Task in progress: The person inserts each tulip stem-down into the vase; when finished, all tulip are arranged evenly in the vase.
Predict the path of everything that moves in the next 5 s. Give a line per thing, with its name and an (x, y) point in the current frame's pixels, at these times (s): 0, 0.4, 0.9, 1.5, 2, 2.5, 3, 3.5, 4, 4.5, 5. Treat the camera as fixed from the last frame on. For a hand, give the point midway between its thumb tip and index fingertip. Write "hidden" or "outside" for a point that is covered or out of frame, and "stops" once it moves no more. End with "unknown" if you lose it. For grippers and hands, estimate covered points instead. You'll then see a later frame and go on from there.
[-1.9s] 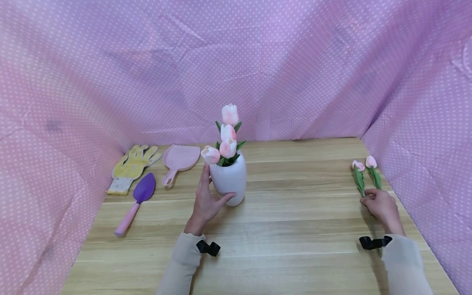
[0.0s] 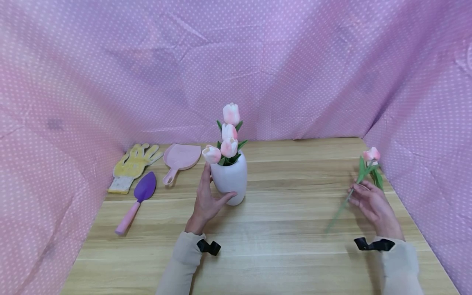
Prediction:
open pink tulip: (359, 180) (360, 172) (356, 156) (345, 139) (334, 128) (323, 122) (311, 119) (304, 115) (303, 117) (298, 117) (289, 122)
right hand: (356, 186) (358, 175) (352, 159) (338, 138) (327, 125) (314, 119) (300, 117) (292, 116) (291, 118) (285, 119) (277, 124)

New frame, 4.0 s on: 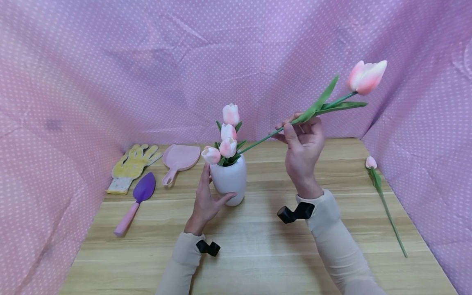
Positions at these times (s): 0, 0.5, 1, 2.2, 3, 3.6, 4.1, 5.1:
open pink tulip: (302, 118) (297, 118) (288, 123) (264, 134) (263, 133) (262, 134) (253, 136) (245, 139)
right hand: (290, 119) (285, 120) (276, 124) (250, 142) (246, 142) (250, 137) (242, 142) (243, 141)

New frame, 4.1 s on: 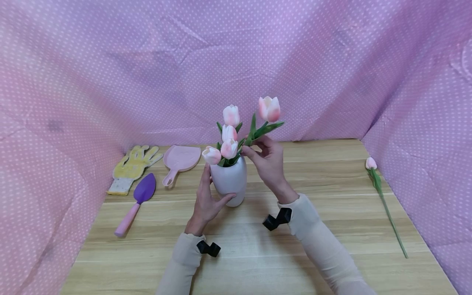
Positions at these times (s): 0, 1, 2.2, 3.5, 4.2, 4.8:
open pink tulip: (253, 137) (245, 140) stops
right hand: (242, 143) (243, 142) (272, 146) (375, 171) (387, 189) (384, 194)

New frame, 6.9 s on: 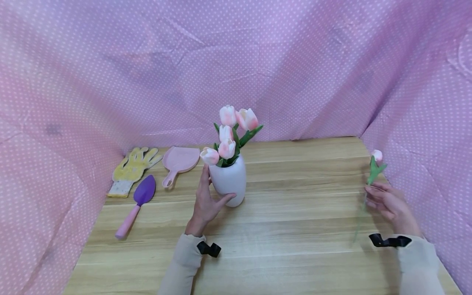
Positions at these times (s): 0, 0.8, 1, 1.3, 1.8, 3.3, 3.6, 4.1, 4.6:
closed pink tulip: hidden (352, 177) (348, 176) (343, 173) (340, 168) (323, 143) (319, 144) (308, 143) (301, 133)

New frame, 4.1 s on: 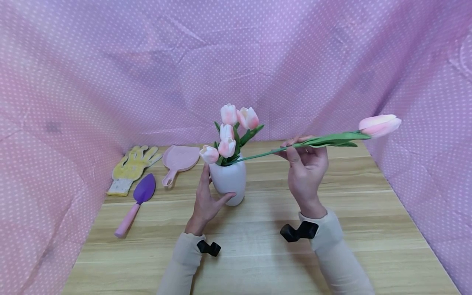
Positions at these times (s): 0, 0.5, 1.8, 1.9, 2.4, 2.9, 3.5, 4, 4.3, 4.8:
closed pink tulip: (310, 143) (303, 133) (301, 146) (299, 149) (299, 171) (295, 169) (287, 129) (270, 134) (266, 138) (256, 143)
right hand: (294, 143) (287, 133) (279, 145) (278, 148) (277, 165) (273, 165) (269, 133) (253, 140) (249, 144) (242, 149)

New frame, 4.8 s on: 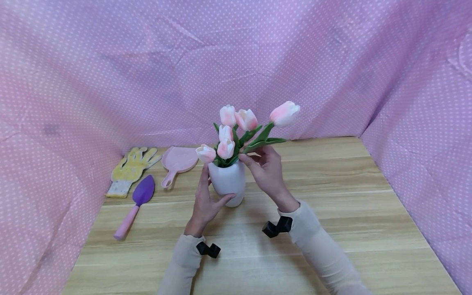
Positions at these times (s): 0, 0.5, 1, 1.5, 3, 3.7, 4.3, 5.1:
closed pink tulip: (255, 144) (254, 144) (249, 145) (246, 146) (242, 148) (242, 148) (238, 150) (235, 153)
right hand: (241, 150) (244, 147) (241, 147) (238, 149) (238, 142) (250, 133) (246, 137) (242, 142)

